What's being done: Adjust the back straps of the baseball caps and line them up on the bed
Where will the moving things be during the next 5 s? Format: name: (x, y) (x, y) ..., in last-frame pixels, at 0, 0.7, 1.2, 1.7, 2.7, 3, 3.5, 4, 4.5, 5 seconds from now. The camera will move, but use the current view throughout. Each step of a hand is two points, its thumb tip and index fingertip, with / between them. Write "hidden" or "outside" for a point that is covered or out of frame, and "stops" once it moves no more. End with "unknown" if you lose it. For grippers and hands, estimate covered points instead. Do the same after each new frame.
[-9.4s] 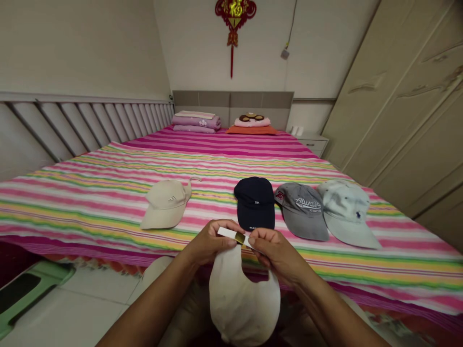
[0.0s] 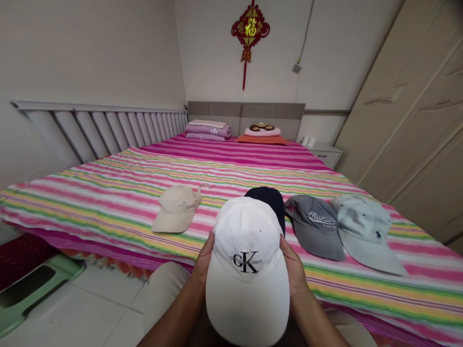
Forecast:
white CK baseball cap: (248, 268) (230, 252) (223, 203) (226, 205) stops
beige baseball cap: (176, 208) (176, 208) (176, 208) (176, 208) (176, 206) (172, 202) (252, 240) (280, 269) (291, 289) (271, 297)
left hand: (216, 231)/(242, 233) (199, 287)/(204, 267) (203, 229)/(202, 217) (207, 224)/(204, 217) (173, 227)/(169, 220) (178, 245)/(171, 227) (230, 291)/(236, 271) (229, 265)/(237, 267) (253, 265)/(259, 260) (254, 260)/(255, 254)
right hand: (274, 234)/(257, 237) (246, 229)/(230, 228) (279, 255)/(274, 251) (277, 260)/(274, 261) (275, 263)/(272, 265) (271, 261)/(266, 266) (310, 252)/(282, 240) (321, 271)/(302, 250) (332, 289)/(313, 270) (335, 302)/(325, 305)

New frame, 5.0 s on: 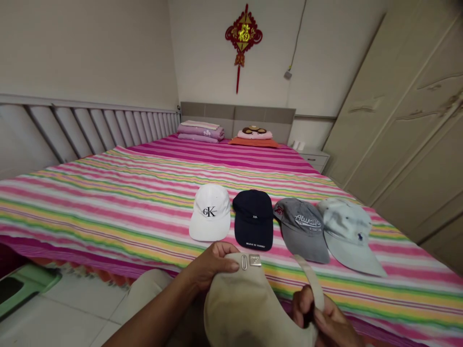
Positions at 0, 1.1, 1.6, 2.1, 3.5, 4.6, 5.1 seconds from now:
beige baseball cap: (252, 308) (249, 322) (249, 327) stops
left hand: (237, 267)/(239, 261) (252, 274)/(253, 266) (254, 272)/(250, 263) (241, 253)/(245, 256) (256, 285)/(253, 271) (248, 281)/(247, 269) (246, 279)/(245, 267)
right hand: (316, 311)/(306, 314) (266, 271)/(270, 283) (268, 259)/(266, 277) (267, 266)/(267, 279) (259, 273)/(266, 285) (258, 277)/(265, 292) (259, 277)/(262, 283)

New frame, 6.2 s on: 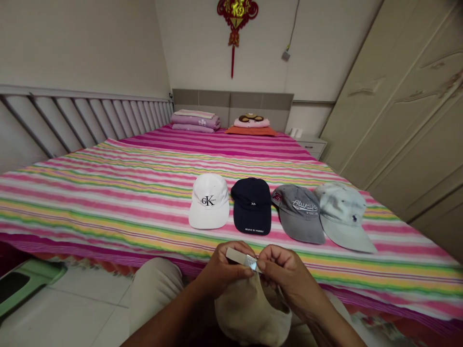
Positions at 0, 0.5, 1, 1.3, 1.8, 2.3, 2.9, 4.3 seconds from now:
beige baseball cap: (250, 308) (251, 308) (254, 311) (252, 307) (249, 309) (251, 312) (249, 315) (252, 322)
left hand: (252, 277)/(251, 259) (247, 266)/(253, 248) (253, 282)/(254, 255) (249, 268)/(251, 263) (251, 262)/(248, 262) (251, 270)/(249, 271) (253, 274)/(246, 273) (267, 294)/(259, 292)
right hand: (255, 259)/(261, 268) (259, 259)/(264, 270) (258, 276)/(267, 272) (261, 273)/(267, 270) (266, 265)/(272, 275) (265, 267)/(272, 275) (266, 270)/(268, 272) (262, 291)/(273, 286)

